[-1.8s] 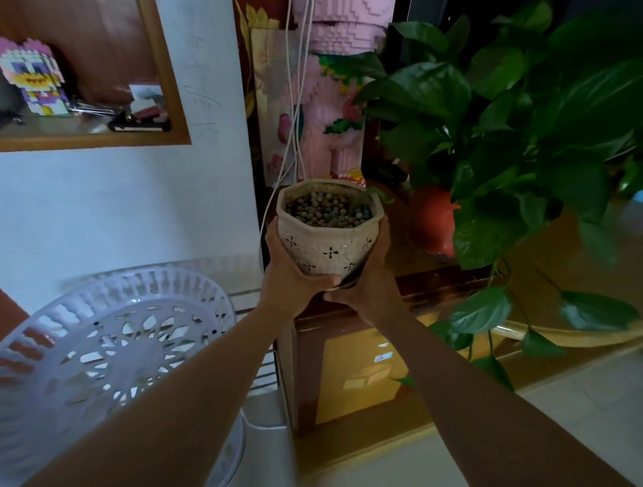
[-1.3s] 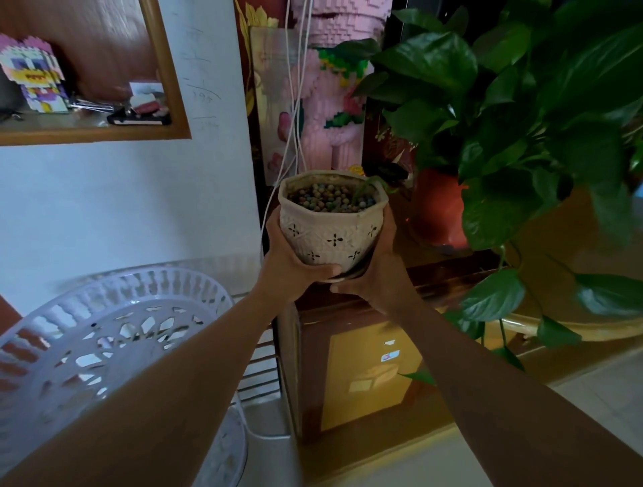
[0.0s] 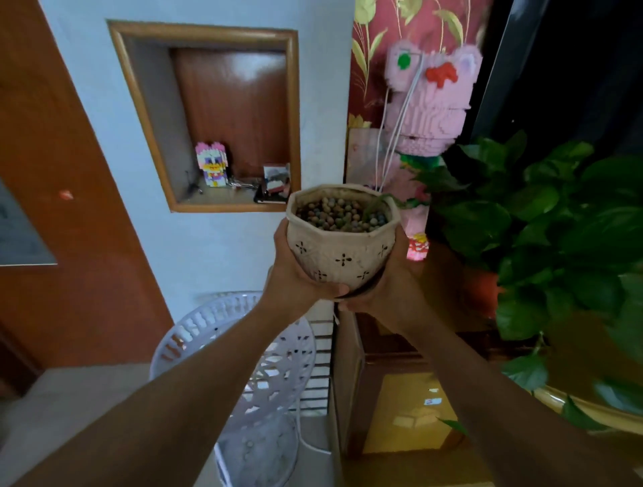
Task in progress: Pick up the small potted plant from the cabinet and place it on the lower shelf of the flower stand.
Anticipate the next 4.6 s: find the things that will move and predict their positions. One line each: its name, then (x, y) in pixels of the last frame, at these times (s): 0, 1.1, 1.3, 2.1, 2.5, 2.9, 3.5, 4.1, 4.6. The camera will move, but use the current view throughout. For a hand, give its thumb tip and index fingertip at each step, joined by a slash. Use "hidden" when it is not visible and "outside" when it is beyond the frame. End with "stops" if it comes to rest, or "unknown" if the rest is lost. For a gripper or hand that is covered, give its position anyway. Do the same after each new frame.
small cream octagonal pot with pebbles and sprout: (343, 237) (289, 376) (278, 434) outside outside (290, 484) (266, 455) (260, 437) (259, 439)
left hand: (345, 288)/(296, 217) (323, 449)/(187, 363) outside/(187, 427) outside outside outside/(255, 482) (282, 474)/(240, 453) (271, 458)/(235, 437) (269, 459)/(235, 440)
right hand: (335, 299)/(380, 213) outside/(321, 304) outside/(312, 359) outside/(317, 431) outside/(307, 450) outside/(299, 445) (276, 486)/(278, 422) (270, 465)/(272, 414) (264, 467)/(272, 414)

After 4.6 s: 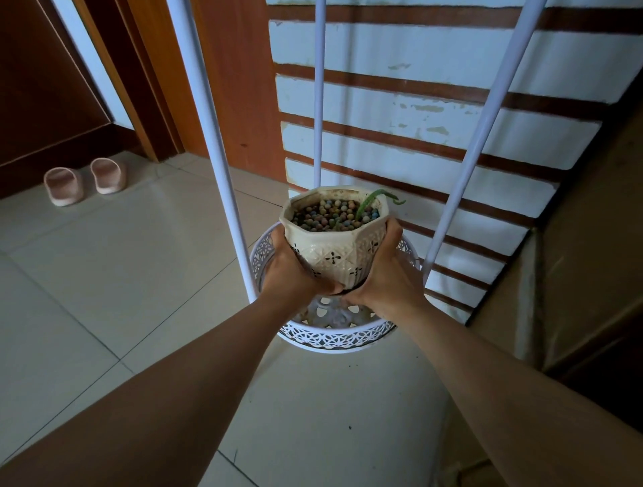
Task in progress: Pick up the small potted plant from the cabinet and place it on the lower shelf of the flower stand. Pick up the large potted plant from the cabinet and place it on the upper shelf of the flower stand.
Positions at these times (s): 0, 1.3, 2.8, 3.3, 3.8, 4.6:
left hand: (340, 289)/(295, 226) (332, 285)/(292, 230) (332, 283)/(278, 215) unknown
right hand: (326, 293)/(378, 210) (338, 286)/(384, 226) (377, 252)/(451, 178) unknown

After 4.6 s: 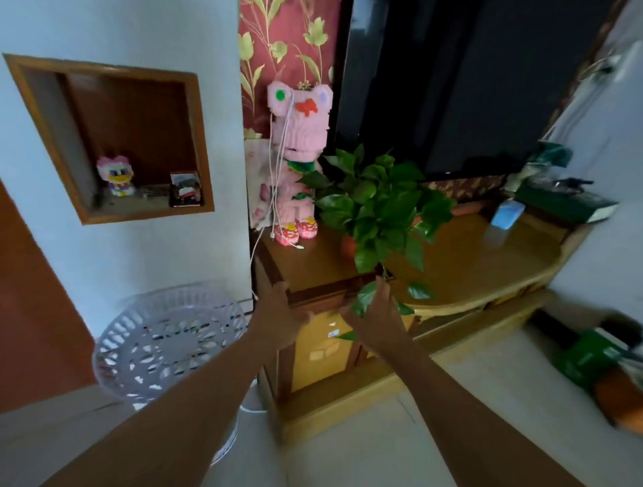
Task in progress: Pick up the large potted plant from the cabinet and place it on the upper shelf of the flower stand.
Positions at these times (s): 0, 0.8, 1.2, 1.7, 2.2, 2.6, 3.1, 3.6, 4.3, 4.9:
large leafy plant in red pot: (374, 213) (374, 213) (374, 213) (374, 213) (387, 220) (396, 215) (392, 211) (383, 157) (299, 59) (163, 38)
left hand: (311, 313)/(291, 287) (301, 266)/(292, 244) (292, 258)/(298, 234) (325, 260)/(333, 229) (344, 263)/(346, 226) (351, 265)/(353, 221) (348, 259)/(350, 217) (326, 216)/(328, 168) (202, 160)/(220, 87) (29, 166)/(80, 81)
right hand: (338, 308)/(377, 275) (307, 270)/(335, 249) (295, 262)/(330, 246) (320, 260)/(355, 243) (341, 266)/(369, 244) (344, 261)/(384, 244) (343, 260)/(382, 241) (317, 218)/(366, 188) (183, 158)/(245, 85) (34, 167)/(45, 70)

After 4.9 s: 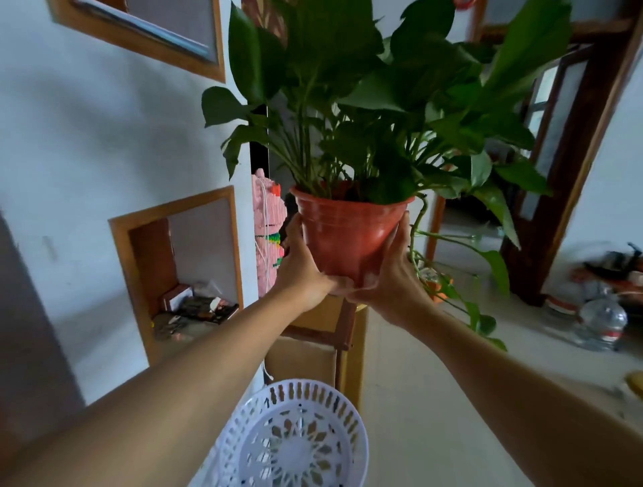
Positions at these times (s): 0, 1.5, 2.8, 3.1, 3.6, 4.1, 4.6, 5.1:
large leafy plant in red pot: (357, 171) (310, 371) (297, 398) (297, 401) (298, 404) stops
left hand: (358, 286)/(302, 214) (306, 455)/(276, 381) (291, 453)/(268, 406) (293, 456)/(264, 406) (283, 444)/(263, 411) (279, 486)/(267, 434) outside outside
right hand: (333, 293)/(405, 207) (293, 454)/(350, 397) (278, 464)/(334, 416) (284, 468)/(335, 420) (285, 471)/(324, 431) outside/(322, 444) outside outside

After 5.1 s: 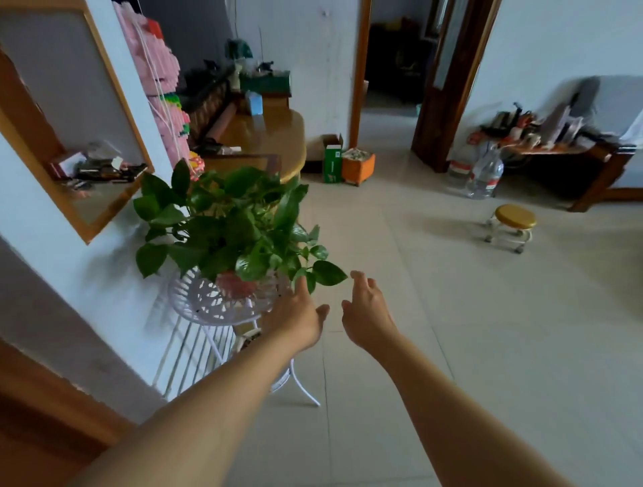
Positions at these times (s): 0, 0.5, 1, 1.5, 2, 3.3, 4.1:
left hand: (325, 301)/(304, 270) (398, 258)/(369, 240) (351, 218)/(325, 210) (343, 241)/(316, 242) (330, 253)/(304, 242) (335, 261)/(316, 259) (323, 273)/(307, 276)
right hand: (347, 302)/(351, 272) (413, 259)/(412, 236) (361, 217)/(355, 203) (339, 226)/(326, 217) (318, 244)/(305, 229) (330, 252)/(313, 245) (315, 259)/(299, 256)

